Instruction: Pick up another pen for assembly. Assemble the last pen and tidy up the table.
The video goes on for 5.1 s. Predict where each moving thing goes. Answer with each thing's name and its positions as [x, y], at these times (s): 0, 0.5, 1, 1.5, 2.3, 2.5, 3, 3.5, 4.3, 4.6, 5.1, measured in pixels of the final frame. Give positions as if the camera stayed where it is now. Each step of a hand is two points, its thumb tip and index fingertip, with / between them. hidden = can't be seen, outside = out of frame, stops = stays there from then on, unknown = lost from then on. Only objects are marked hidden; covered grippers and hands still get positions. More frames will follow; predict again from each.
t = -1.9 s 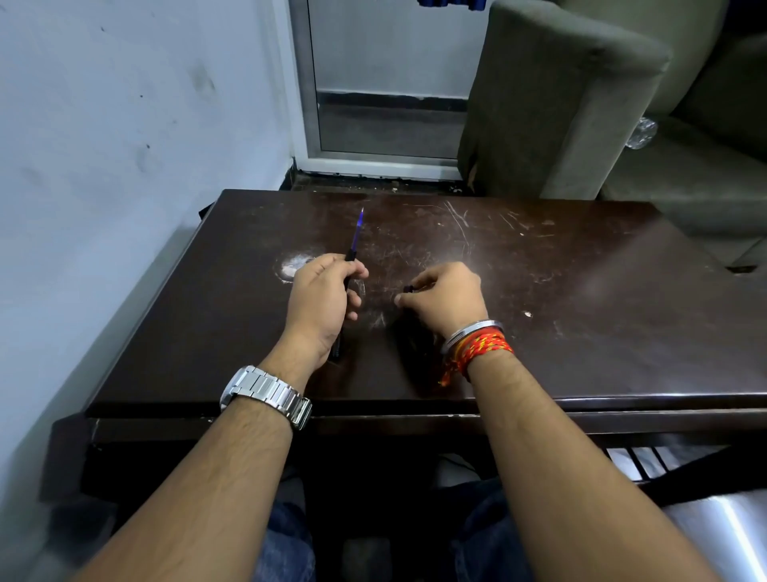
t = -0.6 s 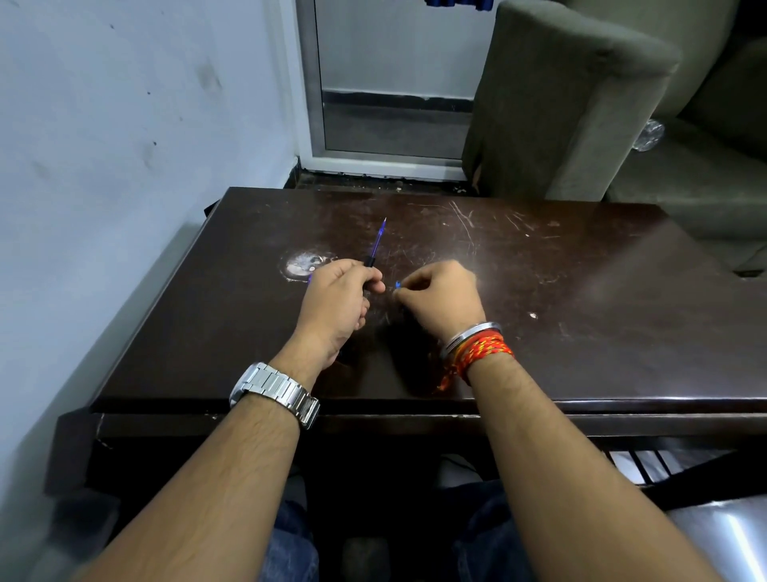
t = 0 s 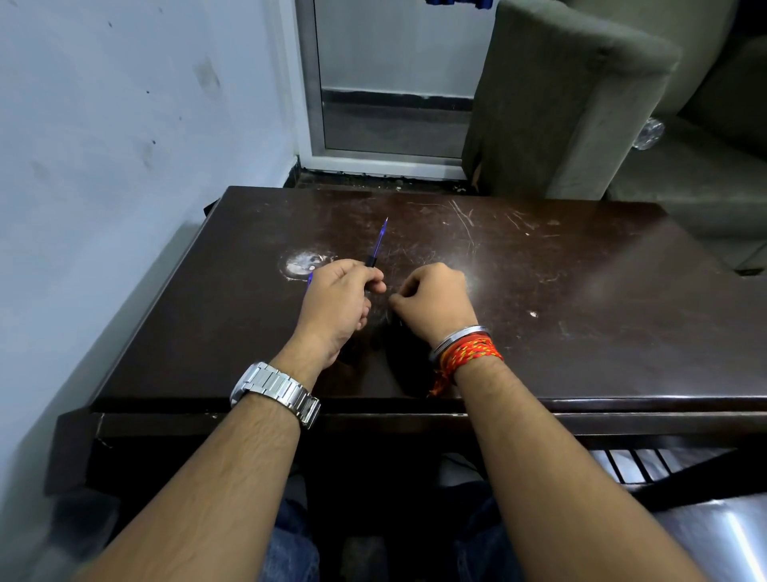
black pen barrel: [370, 263] [378, 269] [384, 280] [358, 275] [321, 276] [315, 281] [304, 287] [302, 289] [365, 280] [375, 276] [370, 273]
blue ink refill: [380, 238] [387, 244] [418, 240] [410, 263] [448, 251] [456, 272] [453, 285] [449, 274] stops
blue ink refill: [310, 278] [310, 278] [310, 278] [310, 278] [310, 278] [310, 278] [310, 278] [309, 286] [412, 242] [445, 222] [399, 237]
left hand: [371, 272]/[381, 280] [383, 275]/[396, 285] [385, 289]/[394, 298] [383, 275]/[382, 289] [328, 284]/[334, 293] [320, 295]/[326, 297] [306, 307]/[305, 311] [299, 310]/[295, 311] [387, 283]/[388, 288] [391, 272]/[408, 280] [387, 270]/[402, 270]
right hand: [398, 295]/[399, 302] [390, 244]/[386, 270] [428, 224]/[422, 239] [422, 237]/[417, 250] [443, 266]/[445, 286] [456, 283]/[463, 289] [452, 293]/[467, 300] [454, 280]/[463, 282] [395, 259]/[392, 271] [448, 218]/[440, 224] [397, 253]/[388, 254]

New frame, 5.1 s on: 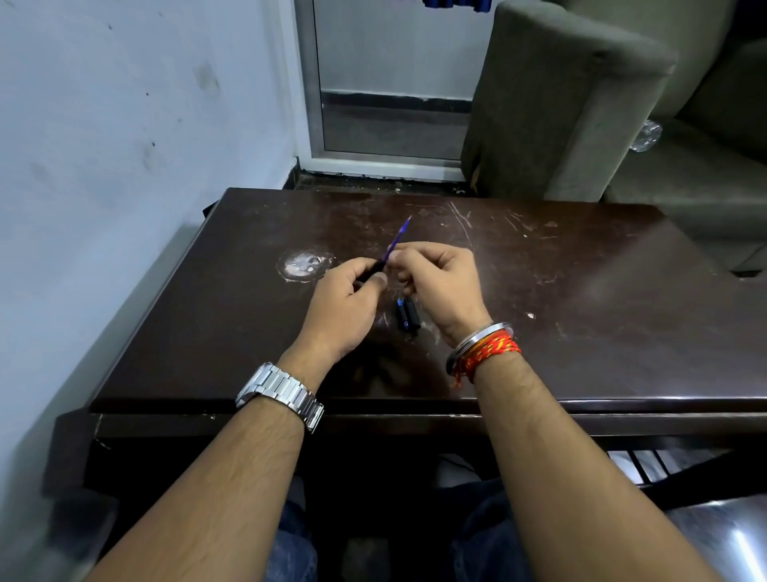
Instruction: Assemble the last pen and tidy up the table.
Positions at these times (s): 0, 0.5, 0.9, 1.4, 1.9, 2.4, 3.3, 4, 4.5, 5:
black pen barrel: [368, 275] [362, 259] [365, 259] [373, 265] [393, 287] [396, 289] [392, 283] [386, 279] [387, 288] [387, 286]
blue ink refill: [397, 239] [368, 228] [365, 230] [374, 237] [399, 258] [406, 259] [398, 265] hidden hidden hidden
black pen grip with blue tip: [403, 314] [402, 308] [402, 303] [418, 265] [440, 217] [426, 215] [409, 235] [393, 249] stops
left hand: [384, 271]/[400, 271] [371, 264]/[377, 244] [370, 267]/[376, 251] [378, 274]/[385, 260] [402, 297]/[404, 282] [409, 299]/[408, 283] [411, 290]/[409, 274] [405, 286]/[410, 265] [410, 300]/[387, 284] [410, 293]/[375, 262]
right hand: [395, 255]/[386, 256] [394, 308]/[399, 310] [396, 308]/[410, 302] [393, 294]/[414, 308] [444, 218]/[430, 231] [429, 217]/[423, 219] [414, 232]/[412, 238] [395, 248]/[396, 258] [385, 256]/[401, 242] [390, 253]/[396, 242]

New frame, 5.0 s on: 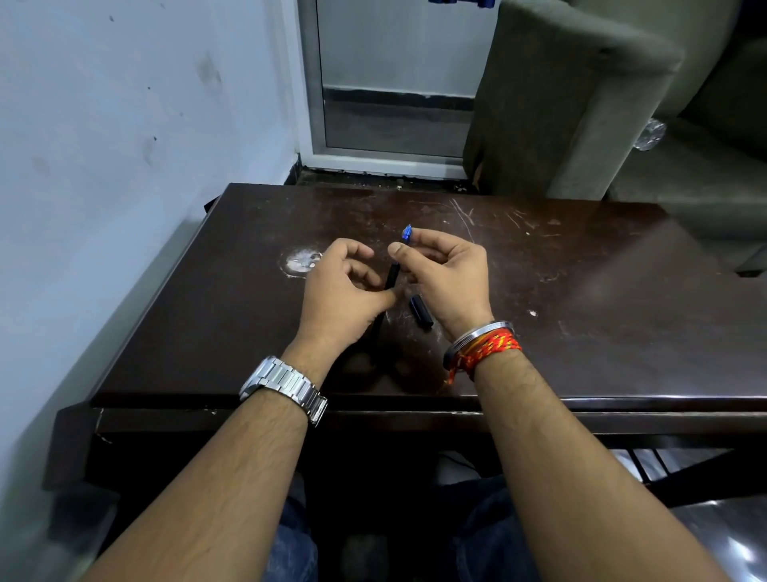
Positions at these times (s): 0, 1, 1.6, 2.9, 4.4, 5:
black pen cap: [421, 312] [421, 312] [421, 312] [419, 286] [394, 247] [406, 240]
left hand: [412, 289]/[377, 258] [403, 284]/[383, 259] [400, 284]/[388, 263] [399, 294]/[392, 273] [388, 297]/[389, 261] [399, 304]/[391, 271]
right hand: [392, 249]/[399, 238] [391, 252]/[397, 238] [390, 254]/[396, 239] [416, 291]/[414, 286] [382, 271]/[392, 223] [398, 270]/[412, 213]

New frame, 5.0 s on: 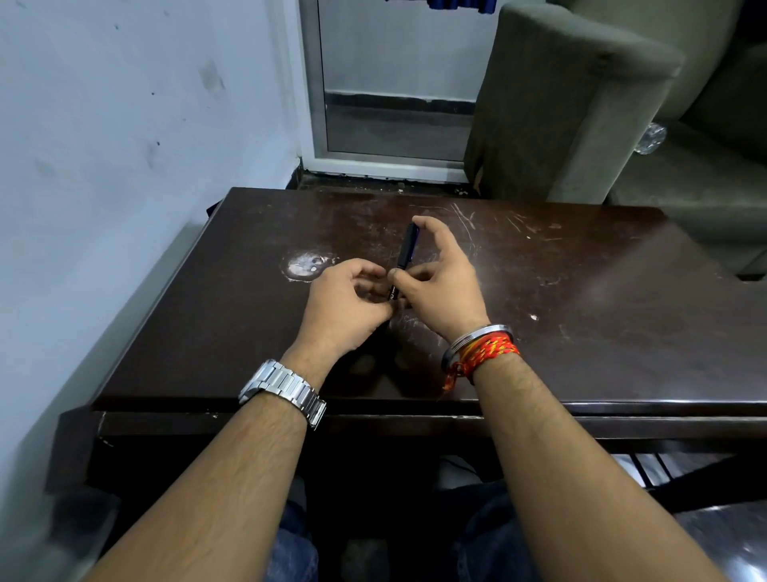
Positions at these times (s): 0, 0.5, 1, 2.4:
black pen barrel: [394, 292] [396, 289] [363, 279] [319, 297]
black pen cap: [407, 245] [410, 250] [374, 232] [320, 279]
left hand: [400, 307]/[392, 275] [393, 307]/[377, 252] [373, 286]/[350, 247] [340, 296]/[328, 303]
right hand: [399, 274]/[413, 218] [388, 281]/[411, 218] [406, 263]/[442, 217] [469, 306]/[467, 301]

